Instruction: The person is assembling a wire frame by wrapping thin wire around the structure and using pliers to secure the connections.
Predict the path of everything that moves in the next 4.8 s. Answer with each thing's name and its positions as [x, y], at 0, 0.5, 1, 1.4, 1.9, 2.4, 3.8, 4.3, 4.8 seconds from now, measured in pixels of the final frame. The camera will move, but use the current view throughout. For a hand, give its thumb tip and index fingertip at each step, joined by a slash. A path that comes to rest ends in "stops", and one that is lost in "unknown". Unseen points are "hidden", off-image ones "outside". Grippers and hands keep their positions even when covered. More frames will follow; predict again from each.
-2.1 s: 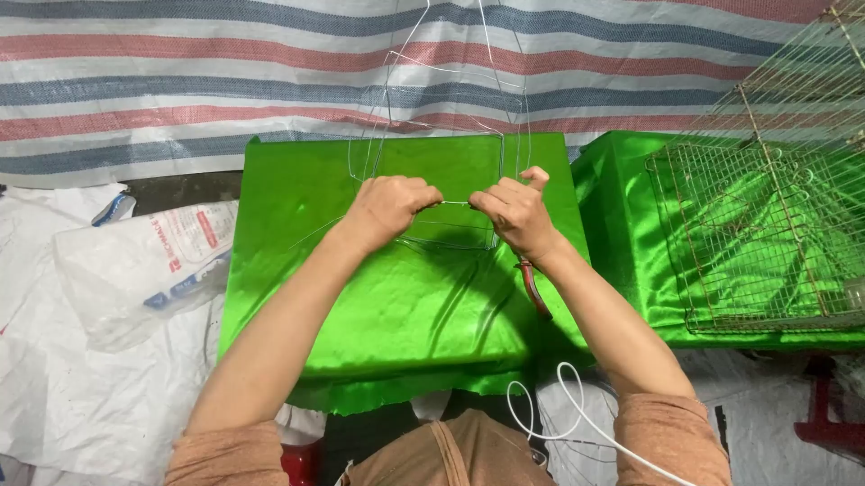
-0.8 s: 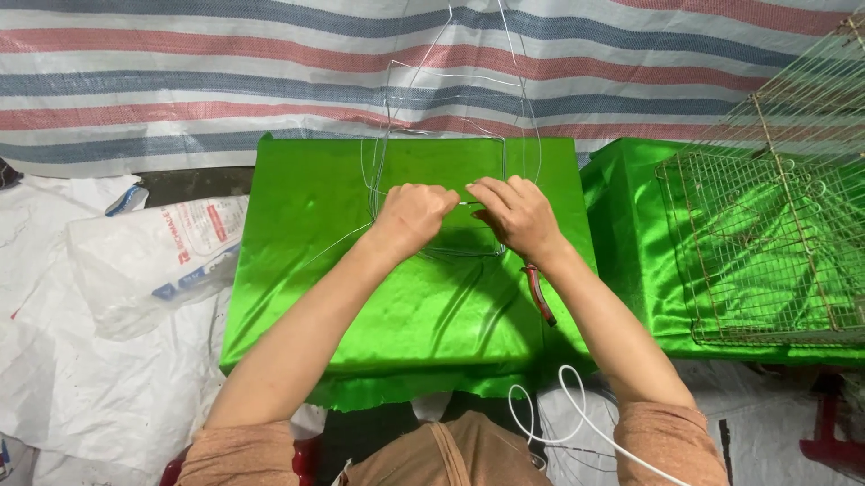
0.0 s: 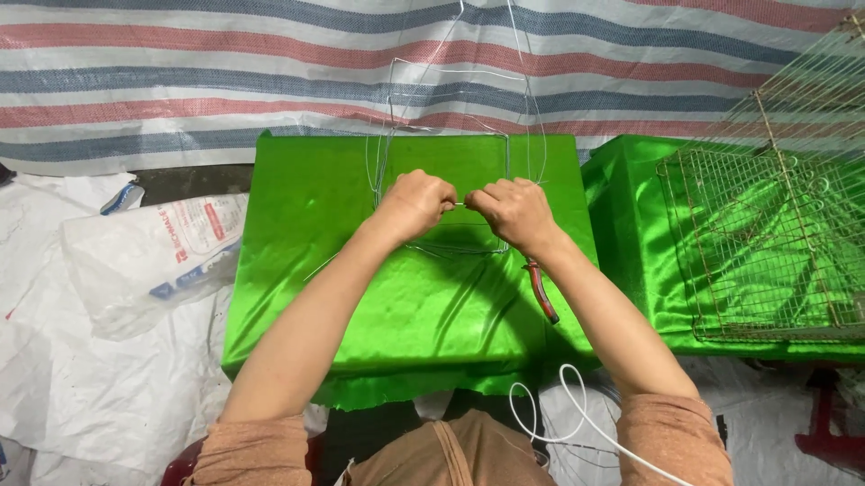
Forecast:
left hand: [451, 204]/[454, 204] [418, 208]/[422, 201] [424, 210]/[425, 221] [386, 200]/[395, 178] [400, 182]/[394, 164] [430, 199]/[440, 202] [395, 204]/[401, 203] [398, 192]/[406, 193] [390, 174]/[396, 149]
right hand: [468, 197]/[477, 202] [469, 199]/[476, 206] [475, 201]/[479, 207] [485, 197]/[490, 203] [486, 193]/[490, 201] [491, 195]/[499, 202] [453, 209]/[462, 216] [414, 204]/[423, 200] [407, 205]/[418, 211]

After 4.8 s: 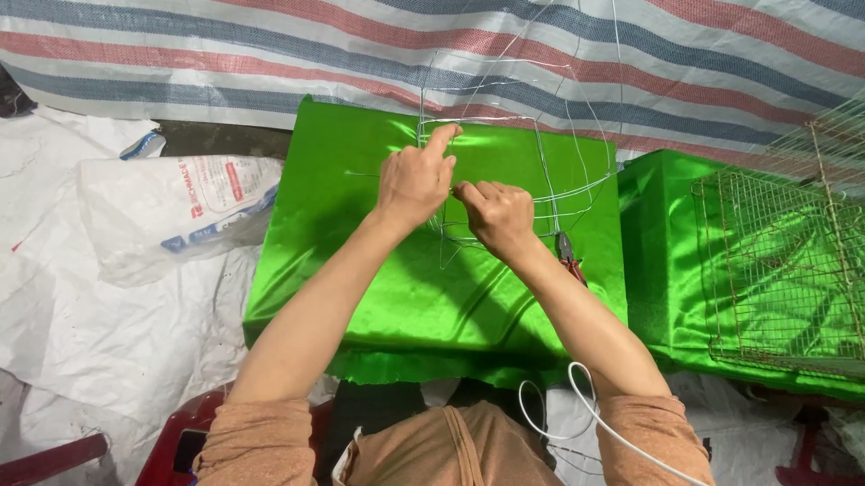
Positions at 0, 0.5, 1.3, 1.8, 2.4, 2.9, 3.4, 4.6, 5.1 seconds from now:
silver wire frame: [511, 143] [516, 143] [509, 142] [510, 142] [493, 145] [485, 145] [483, 141] [491, 130] [493, 129]
left hand: [447, 155]/[456, 131] [446, 183]/[449, 183] [452, 190]/[457, 192] [435, 189]/[441, 168] [416, 199]/[427, 199] [451, 177]/[455, 182] [449, 187]/[447, 192] [551, 183]/[540, 108] [556, 174]/[564, 165]
right hand: [457, 188]/[465, 196] [468, 184]/[472, 197] [468, 197]/[479, 207] [466, 192]/[465, 205] [461, 207]/[456, 210] [463, 215]/[463, 223] [470, 211]/[470, 225] [479, 207]/[479, 218] [487, 210]/[481, 213]

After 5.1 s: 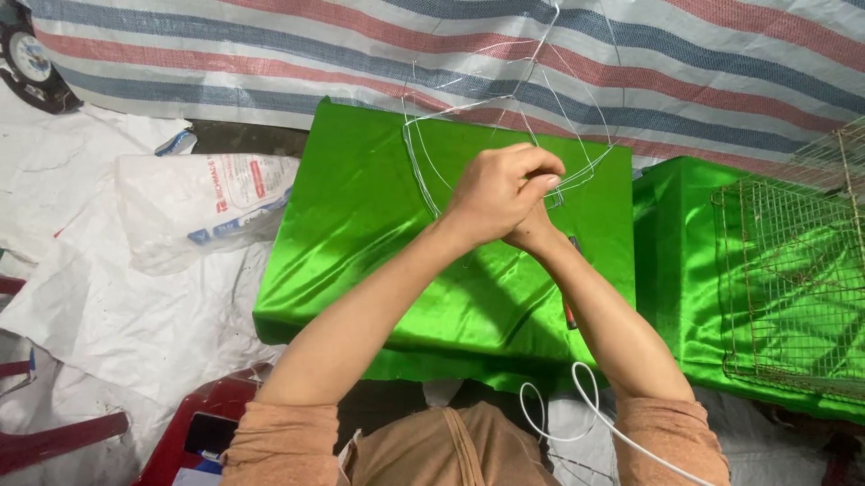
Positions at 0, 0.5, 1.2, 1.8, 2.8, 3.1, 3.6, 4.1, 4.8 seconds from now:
silver wire frame: [500, 132] [488, 134] [488, 136] [478, 138] [484, 135] [480, 133] [486, 131] [486, 136] [480, 145]
red-handled pliers: [568, 290] [568, 290] [568, 290] [568, 290] [568, 290] [568, 290] [568, 290] [568, 290] [586, 271]
left hand: [556, 178]/[565, 169] [451, 261]/[453, 246] [452, 216]/[451, 235] [429, 223]/[438, 230] [434, 204]/[436, 195] [436, 186]/[439, 191] [453, 193]/[463, 191] [455, 206]/[464, 200] [452, 209]/[456, 207]
right hand: [496, 213]/[490, 216] [464, 199]/[469, 211] [465, 203]/[471, 220] [453, 216]/[448, 221] [464, 217]/[457, 210] [465, 210]/[464, 213] [479, 194]/[478, 183] [488, 205]/[483, 208] [595, 285]/[596, 287]

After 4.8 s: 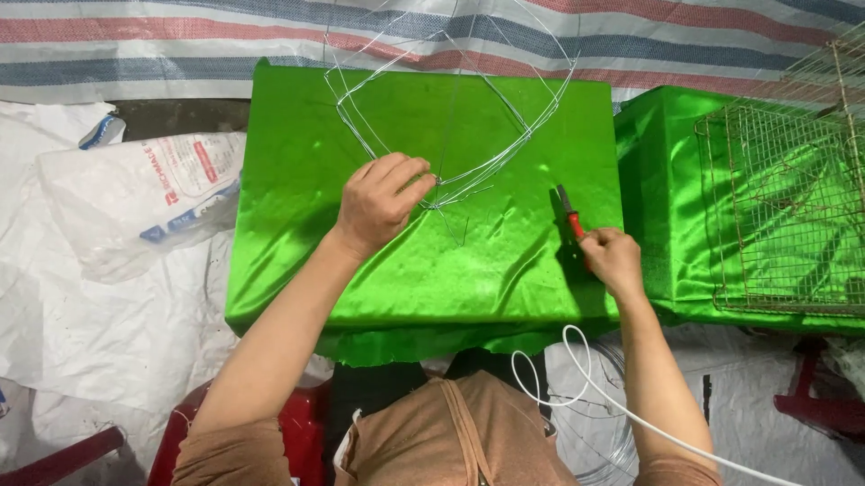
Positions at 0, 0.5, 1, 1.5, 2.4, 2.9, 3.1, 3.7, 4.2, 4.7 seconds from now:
red-handled pliers: [574, 225] [598, 213] [513, 198] [503, 241] [505, 210] [490, 196] [487, 190] [492, 190] [490, 183] [484, 181]
left hand: [427, 182]/[431, 178] [434, 186]/[431, 181] [435, 184]/[429, 182] [432, 194]/[426, 194] [431, 196]/[420, 203] [432, 209]/[424, 206] stops
right hand: [583, 238]/[583, 238] [584, 264]/[597, 242] [549, 203]/[525, 197] [528, 299]/[497, 257] [530, 217]/[517, 214] [539, 199]/[504, 194] [538, 192]/[503, 190] [540, 184]/[507, 165] [536, 176]/[498, 155] [524, 169]/[495, 150]

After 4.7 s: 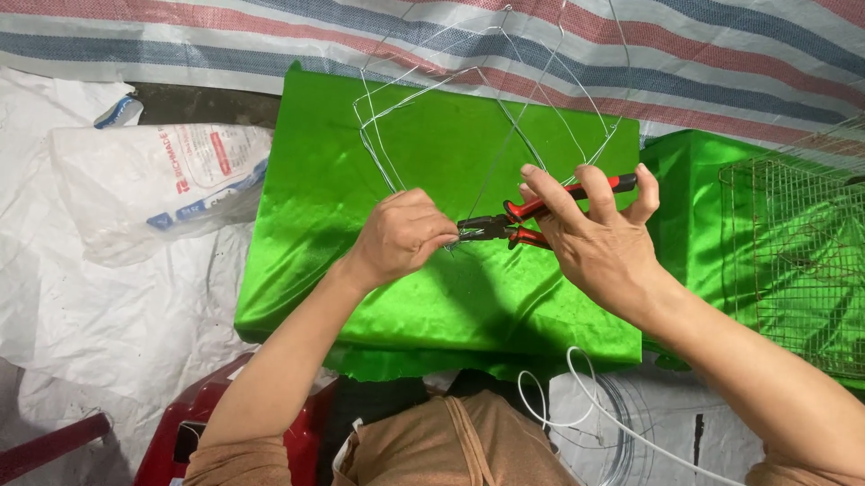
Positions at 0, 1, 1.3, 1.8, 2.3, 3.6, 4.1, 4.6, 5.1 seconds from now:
silver wire frame: [480, 132] [482, 131] [484, 127] [482, 128] [484, 128] [489, 129] [499, 132] stops
red-handled pliers: [524, 224] [524, 226] [522, 224] [519, 227] [520, 230] [514, 267] [493, 260] stops
left hand: [459, 237]/[457, 234] [461, 236]/[479, 221] [453, 229]/[475, 209] [457, 237]/[481, 218] [456, 242]/[482, 225] [471, 231]/[469, 219] [473, 235]/[466, 232] [467, 237]/[468, 219] [466, 233]/[467, 228]
right hand: [560, 211]/[534, 190] [563, 222]/[540, 226] [563, 226]/[540, 224] [553, 223]/[541, 228] [558, 228]/[550, 231] [529, 318]/[500, 275] [499, 306]/[472, 257] [506, 304]/[472, 278] [504, 294]/[487, 290]

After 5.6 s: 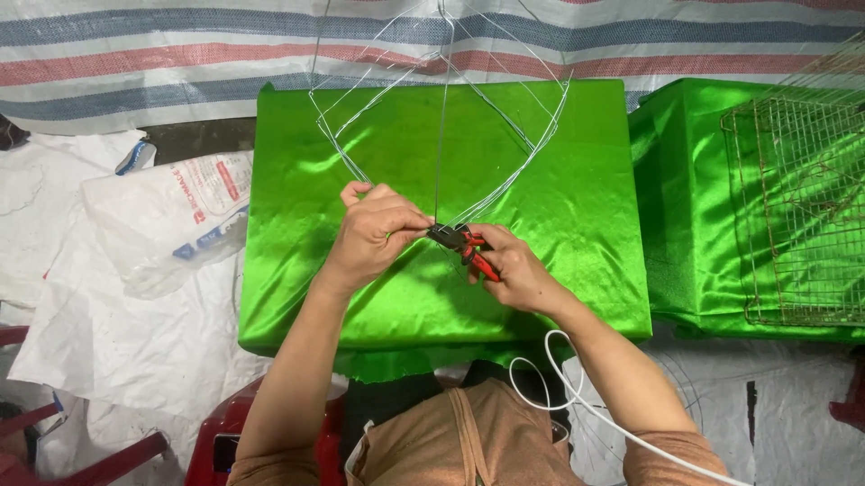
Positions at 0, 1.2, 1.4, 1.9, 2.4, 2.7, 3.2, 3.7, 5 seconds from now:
silver wire frame: [438, 121] [435, 162] [432, 167] [426, 184] [430, 187] [432, 186] [441, 192] [436, 176] [351, 238]
red-handled pliers: [469, 248] [544, 263] [550, 286] stops
left hand: [430, 231]/[429, 230] [423, 240]/[419, 215] [439, 237]/[446, 224] [436, 232]/[439, 211] [415, 221]/[435, 223] [415, 223]/[432, 212] [424, 237]/[435, 233] [413, 223]/[428, 226] [441, 235]/[449, 232]
right hand: [489, 278]/[477, 283] [534, 242]/[541, 223] [458, 206]/[440, 207] [427, 217]/[421, 226] [426, 226]/[438, 232] [429, 220]/[430, 221] [363, 224]/[353, 201] [346, 205]/[369, 204] [532, 257]/[513, 271]

